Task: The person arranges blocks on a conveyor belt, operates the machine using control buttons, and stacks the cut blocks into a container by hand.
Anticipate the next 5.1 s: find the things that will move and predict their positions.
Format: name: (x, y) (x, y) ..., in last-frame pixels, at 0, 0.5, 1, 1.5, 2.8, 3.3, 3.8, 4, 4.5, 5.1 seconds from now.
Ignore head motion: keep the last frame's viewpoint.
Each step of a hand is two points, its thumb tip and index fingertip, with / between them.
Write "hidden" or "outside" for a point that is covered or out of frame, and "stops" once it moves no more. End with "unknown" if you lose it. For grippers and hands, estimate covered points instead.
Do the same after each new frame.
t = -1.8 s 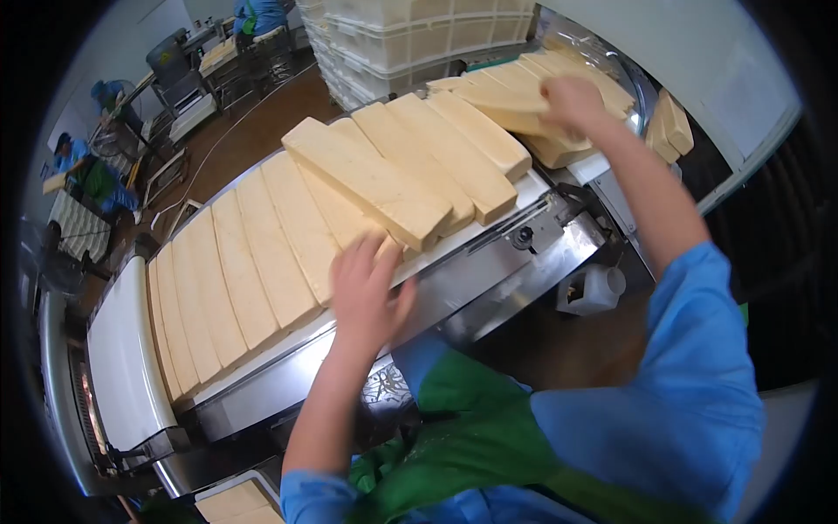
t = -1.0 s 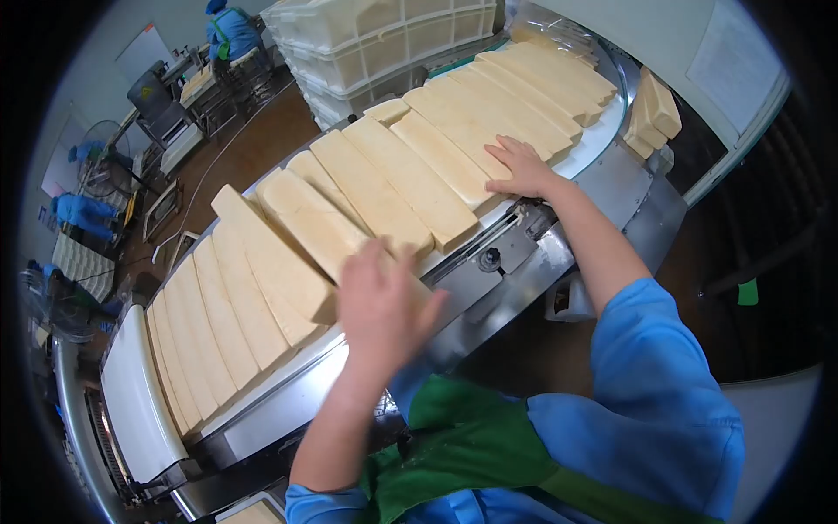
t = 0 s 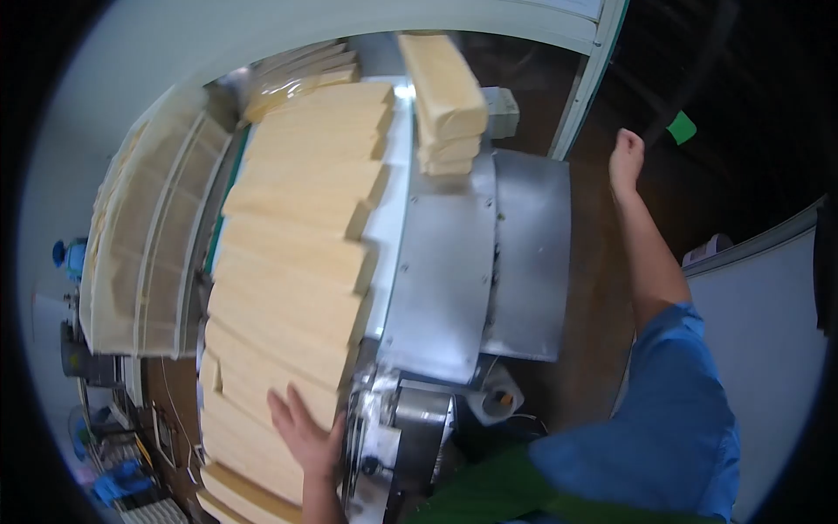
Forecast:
pair of long beige blocks: (242, 498) (242, 498) (242, 498) (242, 498) outside outside outside outside outside outside
left hand: (344, 417)/(288, 388) (348, 408)/(288, 380) (319, 401)/(279, 379) (335, 406)/(284, 379) outside outside outside outside outside outside
right hand: (619, 126)/(618, 126) (519, 107)/(511, 104) (515, 107)/(514, 102) (587, 176)/(591, 180) outside/(276, 523) outside outside outside outside outside

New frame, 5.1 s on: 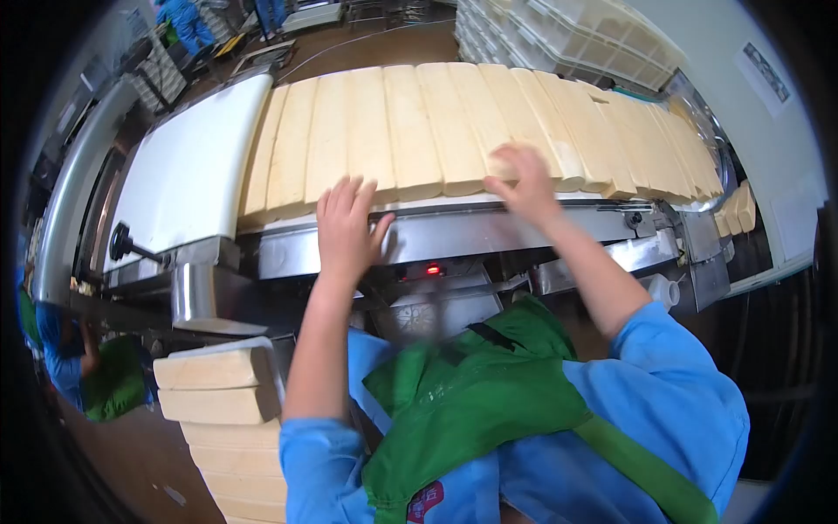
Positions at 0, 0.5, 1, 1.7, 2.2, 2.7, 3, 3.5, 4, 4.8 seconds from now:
bunch of three long beige blocks: (412, 131) (447, 125) (446, 78) (255, 404) (252, 476) (229, 460) (228, 463) (233, 451) stops
left hand: (387, 219)/(373, 184) (408, 191)/(403, 149) (379, 40)/(406, 44) outside/(257, 452) (282, 523)/(277, 504) (309, 488)/(273, 496) (292, 477)/(273, 482) (381, 307)/(383, 305) (400, 260)/(410, 256) (438, 294)/(445, 298)
right hand: (489, 180)/(497, 153) (517, 180)/(517, 144) (551, 44)/(527, 47) (381, 406)/(285, 316) (258, 438)/(257, 428) (271, 435)/(254, 444) (349, 389)/(330, 378) (507, 273)/(505, 261) (596, 240)/(595, 233) (508, 164)/(531, 131)

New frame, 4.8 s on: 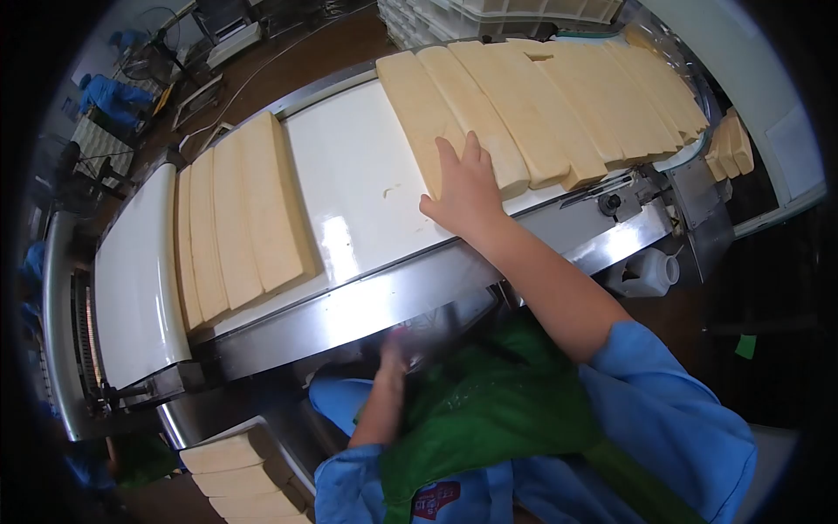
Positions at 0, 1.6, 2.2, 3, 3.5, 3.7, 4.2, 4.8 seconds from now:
bunch of three long beige blocks: (471, 121) (492, 118) (492, 118) (492, 118) (492, 118) (492, 118) (492, 118) (475, 121)

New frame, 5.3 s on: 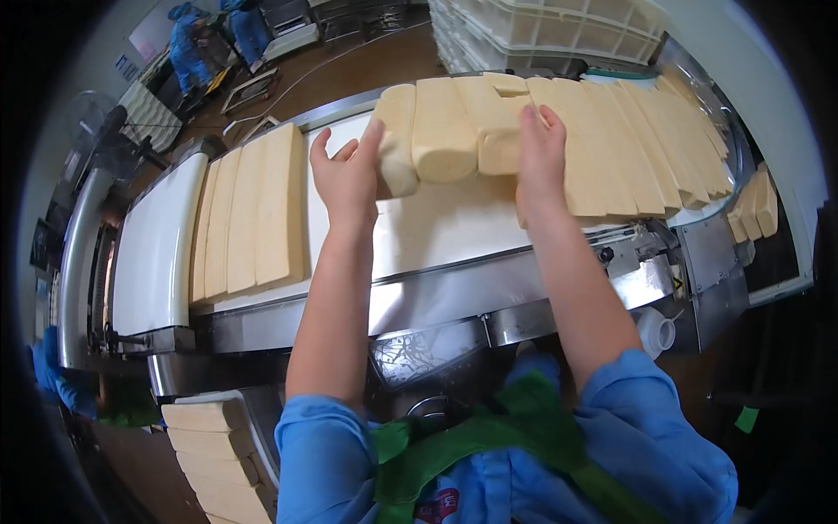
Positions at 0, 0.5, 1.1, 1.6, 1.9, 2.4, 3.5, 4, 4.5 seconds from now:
bunch of three long beige blocks: (448, 131) (399, 203) (232, 468) (204, 460) (196, 463) stops
bunch of four long beige blocks: (596, 147) (596, 147) (596, 147) (596, 147) (596, 147) (596, 147) (596, 147) (596, 147) (443, 159)
shortened beige block: (501, 146) (501, 146) (501, 146) (501, 146) (470, 139) (438, 156) (319, 171) (317, 164) (317, 164)
small ragged beige block piece: (507, 84) (507, 84) (507, 84) (507, 84) (507, 84) (507, 84) (372, 206) (325, 236) (305, 249)
left hand: (373, 127)/(332, 134) (280, 247)/(328, 221) outside/(246, 494) (222, 503)/(215, 504) (260, 392)/(253, 386) (354, 233)/(327, 193) (293, 211)/(319, 196) (319, 247)/(314, 229) (395, 238)/(348, 186)
right hand: (529, 108)/(534, 111) (504, 201)/(452, 195) (215, 466)/(199, 439) (250, 409)/(242, 400) (393, 216)/(414, 169) (336, 187)/(344, 156) (340, 225)/(367, 192) (337, 270)/(339, 258) (514, 222)/(535, 187)

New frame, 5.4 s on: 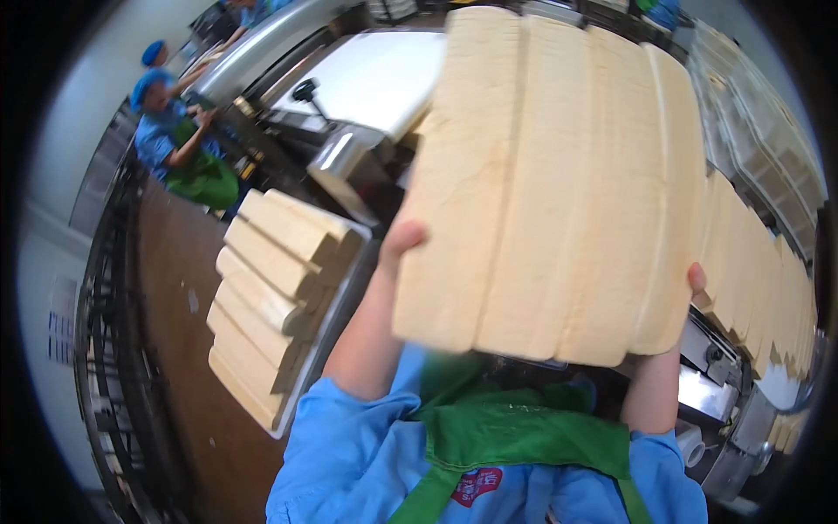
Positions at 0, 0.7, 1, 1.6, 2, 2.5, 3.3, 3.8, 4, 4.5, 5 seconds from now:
bunch of four long beige blocks: (557, 190) (241, 270) (249, 269) (278, 239) stops
short broken beige block piece: hidden hidden hidden hidden hidden hidden (752, 310) (757, 320) (770, 293) (760, 291) (747, 292)
broken beige block with torn end: hidden hidden hidden hidden hidden hidden (752, 250) (752, 250) (752, 250) (752, 250) (743, 235)
left hand: (416, 223)/(462, 164) (232, 326)/(234, 320) (237, 330)/(235, 326) (299, 371)/(292, 362) (320, 388)/(315, 377) (343, 393)/(339, 379) (414, 323)/(422, 313) (694, 273)/(710, 259) (745, 312)/(762, 279) (746, 325)/(765, 293) (744, 296)/(753, 264)
right hand: (696, 267)/(655, 214) (317, 251)/(323, 245) (484, 268)/(482, 276) (517, 268)/(509, 262) (512, 270)/(507, 265) (496, 264)/(493, 270) (622, 312)/(629, 296) (772, 309)/(787, 310) (778, 267)/(775, 258) (755, 273)/(754, 265) (734, 234)/(747, 230)

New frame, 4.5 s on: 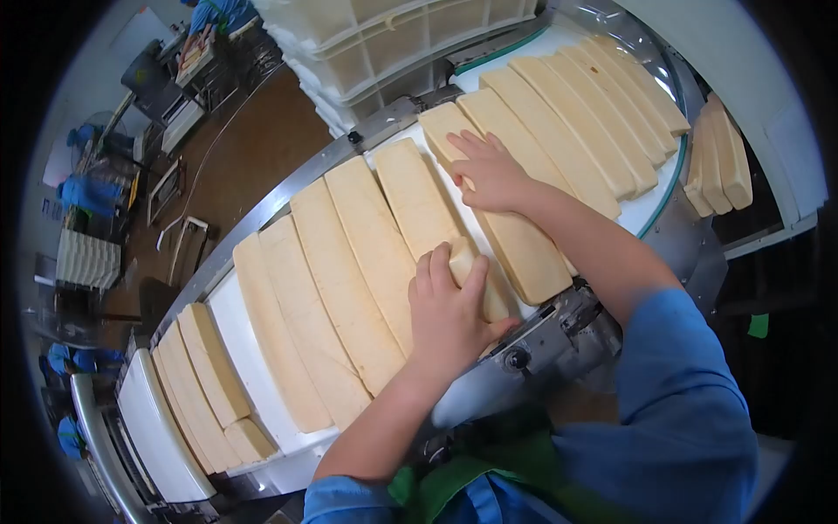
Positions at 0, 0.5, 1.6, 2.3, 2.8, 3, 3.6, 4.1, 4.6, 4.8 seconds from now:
short broken beige block piece: (474, 278) (457, 307) (368, 354) (438, 379) (544, 474) (477, 425) (314, 270) (249, 276) (222, 352) (222, 352)
broken beige block with torn end: (415, 194) (401, 197) (298, 277) (281, 346) (281, 346) (273, 330) (318, 336) (259, 388) (258, 391) (261, 421)
group of four long beige blocks: (334, 295) (334, 295) (265, 347) (251, 356) (236, 368) stops
left hand: (505, 319)/(487, 259) (454, 329)/(419, 284) (287, 439)/(249, 408) (321, 429)/(285, 403) (325, 408)/(294, 382) (319, 336)/(283, 304) (296, 289)/(277, 274) (343, 425)/(312, 387) (321, 408)/(296, 388) (316, 430)/(291, 412)
right hand: (469, 190)/(460, 180) (392, 210)/(405, 168) (286, 281)/(290, 248) (427, 447)/(444, 384) (574, 504)/(559, 460) (502, 447)/(505, 380) (319, 277)/(343, 206) (281, 280)/(259, 263) (286, 426)/(265, 412) (326, 496)/(311, 490)

